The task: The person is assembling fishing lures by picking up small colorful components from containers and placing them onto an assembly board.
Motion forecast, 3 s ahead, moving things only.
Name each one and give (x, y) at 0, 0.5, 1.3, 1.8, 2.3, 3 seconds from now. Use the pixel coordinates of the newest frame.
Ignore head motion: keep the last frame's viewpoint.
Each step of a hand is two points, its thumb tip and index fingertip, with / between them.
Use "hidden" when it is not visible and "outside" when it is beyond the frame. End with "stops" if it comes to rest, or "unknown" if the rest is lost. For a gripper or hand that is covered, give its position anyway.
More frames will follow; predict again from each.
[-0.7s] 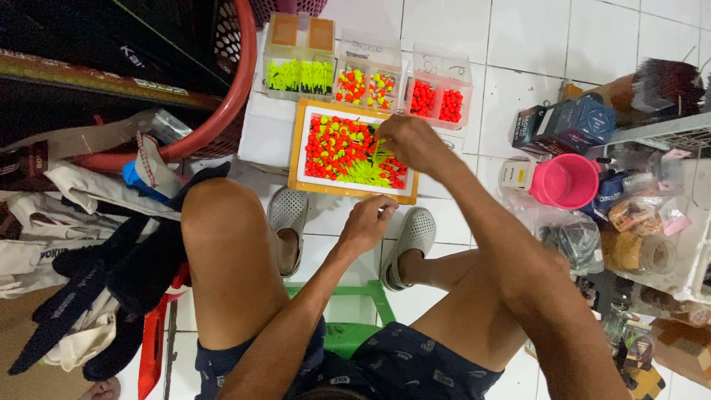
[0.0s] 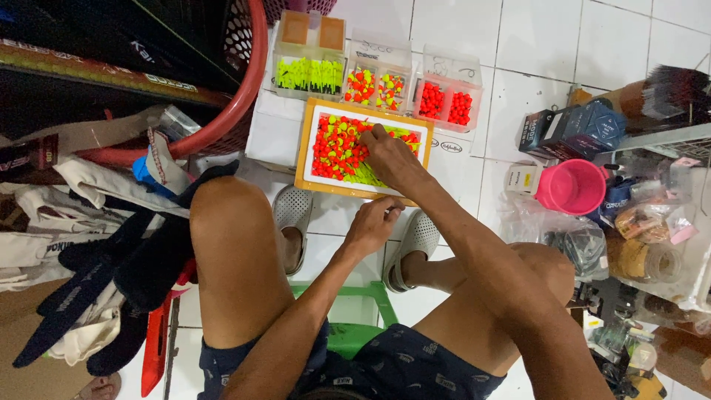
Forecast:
small red fishing float: hidden hidden (382, 138) (382, 128) (388, 119) (445, 93)
left hand: (397, 210)/(403, 209) (398, 209)/(400, 208) (391, 198)/(398, 196) (392, 203)/(401, 202) stops
right hand: (371, 160)/(363, 146) (372, 159)/(368, 151) (386, 137)/(377, 141) (386, 127)/(372, 125) (392, 117)/(378, 117) (450, 99)/(441, 93)

